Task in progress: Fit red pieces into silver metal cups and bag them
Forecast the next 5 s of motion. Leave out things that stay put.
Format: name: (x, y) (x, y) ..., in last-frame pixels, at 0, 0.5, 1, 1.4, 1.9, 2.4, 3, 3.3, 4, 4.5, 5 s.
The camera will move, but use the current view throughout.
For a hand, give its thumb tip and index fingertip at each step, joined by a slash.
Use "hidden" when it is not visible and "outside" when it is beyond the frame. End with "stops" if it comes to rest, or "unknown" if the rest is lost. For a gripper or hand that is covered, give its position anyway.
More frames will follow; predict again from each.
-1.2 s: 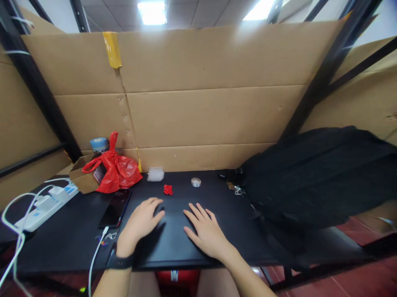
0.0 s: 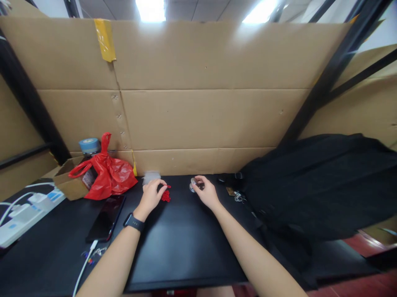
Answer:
silver metal cup: (194, 184) (180, 186) (181, 188) (180, 190) (180, 190) (176, 191) (185, 204) stops
silver metal cup: hidden hidden hidden hidden (194, 187) (194, 187) (194, 187) (194, 187) (195, 187) (192, 183) (177, 189)
small red piece: (169, 187) (175, 187) (179, 189) (178, 191) (178, 192) (180, 191) (184, 200) (186, 204) (186, 204) (186, 204) hidden
left hand: (166, 187)/(166, 187) (171, 187)/(173, 187) (177, 191)/(178, 192) (177, 191)/(178, 191) (176, 191)/(177, 193) (179, 195)/(181, 183) (163, 197)/(165, 194) (166, 199)/(168, 200) (170, 195)/(169, 197) (171, 189)/(169, 188) (172, 191)/(173, 188)
right hand: (193, 185)/(194, 180) (180, 190)/(181, 181) (183, 195)/(184, 182) (180, 200)/(183, 185) (181, 191)/(179, 195) (182, 193)/(182, 196) (187, 199)/(191, 203) (193, 193)/(192, 188) (194, 189)/(194, 184) (191, 187)/(191, 181) (177, 199)/(179, 186)

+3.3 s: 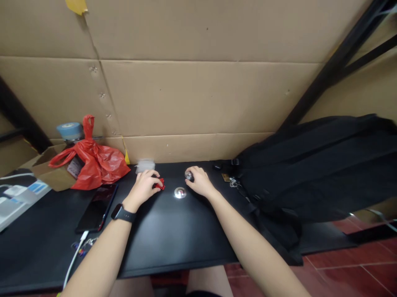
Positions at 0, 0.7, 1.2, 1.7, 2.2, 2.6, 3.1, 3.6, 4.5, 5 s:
silver metal cup: (180, 193) (180, 193) (180, 193) (180, 193) (180, 193) (180, 193) (180, 193) (180, 193) (175, 184) (175, 184)
silver metal cup: (189, 176) (190, 174) (186, 170) (169, 178) (171, 178) (171, 179) stops
small red piece: hidden hidden (166, 176) (168, 177) (170, 178) (172, 181) (172, 184) (172, 184) (170, 179) hidden
left hand: (160, 187)/(162, 187) (163, 183)/(163, 185) (165, 177)/(163, 176) (166, 179)/(166, 176) (169, 179)/(168, 177) (168, 176)/(169, 175) (170, 179)/(172, 172) (169, 186)/(172, 177) (171, 181)/(170, 173) (172, 182)/(170, 175)
right hand: (188, 180)/(186, 175) (188, 176)/(189, 171) (185, 174)/(186, 168) (171, 187)/(173, 174) (174, 180)/(173, 181) (176, 183)/(174, 184) (175, 185)/(174, 187) (176, 186)/(175, 186) (175, 182)/(175, 176) (174, 183)/(172, 176)

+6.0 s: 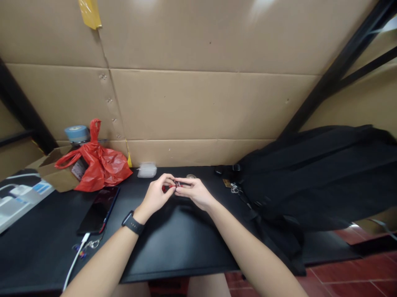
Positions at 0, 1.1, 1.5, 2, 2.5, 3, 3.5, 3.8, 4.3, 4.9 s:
silver metal cup: (179, 186) (192, 178) (193, 180) (195, 194) (195, 195) (185, 194) hidden hidden hidden hidden
silver metal cup: (177, 184) (190, 176) (191, 178) (194, 192) (194, 193) (184, 192) hidden hidden hidden hidden
small clear plastic bag: hidden (164, 171) (187, 198) (182, 189) (182, 189) (181, 190) (182, 190) (180, 190) (182, 190) (180, 186)
small red piece: hidden (195, 177) (200, 177) (197, 194) (195, 192) hidden hidden hidden hidden hidden
left hand: (175, 187)/(175, 180) (164, 178)/(163, 174) (187, 209)/(188, 208) (187, 210)/(188, 197) (186, 212)/(190, 201) (186, 215)/(192, 204) (183, 209)/(187, 205) (179, 206)/(182, 207) (174, 208)/(182, 191) (175, 202)/(178, 193)
right hand: (177, 190)/(174, 180) (187, 182)/(187, 174) (192, 183)/(192, 176) (194, 206)/(193, 197) (197, 204)/(194, 195) (189, 197)/(183, 188) (182, 189)/(185, 186) (185, 188)/(184, 184) (196, 189)/(186, 191) (188, 188)/(187, 189)

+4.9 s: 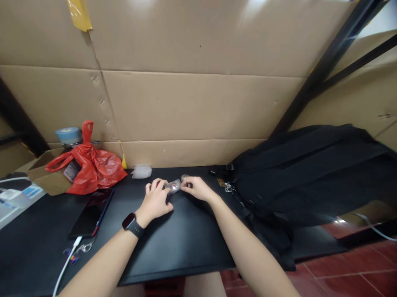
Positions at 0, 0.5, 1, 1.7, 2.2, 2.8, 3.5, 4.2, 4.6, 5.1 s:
small clear plastic bag: (174, 186) (178, 191) (178, 190) (175, 188) (175, 189) (176, 189) (168, 185) (159, 171) stops
left hand: (169, 203)/(173, 193) (174, 197)/(175, 195) (170, 194)/(174, 181) (166, 193)/(170, 190) (167, 195)/(173, 184) (167, 196)/(173, 183) (143, 177)/(145, 169) (152, 189)/(155, 186) stops
right hand: (182, 189)/(181, 190) (185, 188)/(188, 189) (185, 194)/(178, 186) (180, 190)/(176, 184) (182, 192)/(177, 187) (180, 191)/(179, 186) (176, 190)/(170, 189) (182, 180)/(178, 173) (185, 182)/(184, 176) (186, 180)/(184, 174)

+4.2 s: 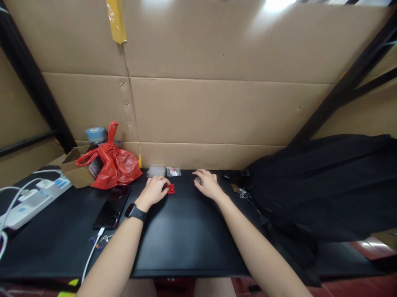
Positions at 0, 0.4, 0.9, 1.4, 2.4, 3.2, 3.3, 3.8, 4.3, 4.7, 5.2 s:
silver metal cup: (199, 181) (199, 181) (199, 180) (199, 180) (190, 182) (185, 180) (184, 180) (183, 181) (184, 182) (191, 192) (191, 202)
small red piece: hidden hidden hidden hidden (182, 196) (181, 184) (180, 182) (181, 182) (185, 188) (188, 193) (192, 200)
left hand: (167, 188)/(170, 186) (168, 185)/(169, 185) (169, 188)/(170, 187) (171, 190)/(169, 191) (181, 194)/(181, 196) (182, 184)/(182, 184) (180, 183)/(179, 178) (180, 183)/(181, 178) (182, 183)/(179, 176) (169, 181)/(173, 179) (177, 193)/(179, 195)
right hand: (196, 182)/(192, 175) (198, 184)/(197, 178) (200, 183)/(198, 176) (198, 183)/(196, 176) (190, 188)/(188, 180) (186, 187)/(186, 177) (184, 189)/(185, 177) (182, 190)/(183, 178) (185, 182)/(183, 186) (191, 188)/(193, 192) (197, 187)/(196, 182)

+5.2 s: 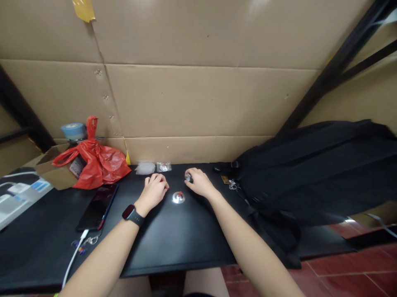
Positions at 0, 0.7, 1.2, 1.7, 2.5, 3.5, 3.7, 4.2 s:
silver metal cup: (189, 177) (185, 172) (169, 177) (169, 178) (172, 179) (170, 181) (175, 184) (167, 184)
small red piece: hidden (168, 179) (167, 178) (169, 179) (171, 180) (175, 180) (177, 180) (172, 183)
left hand: (166, 189)/(168, 190) (168, 181)/(168, 178) (168, 179)/(165, 173) unknown
right hand: (187, 181)/(186, 176) (184, 175)/(186, 169) (170, 186)/(172, 175) (170, 187)/(173, 177) (173, 182)/(172, 183) (177, 180)/(177, 183) (177, 180)/(178, 182) (176, 184)/(175, 184)

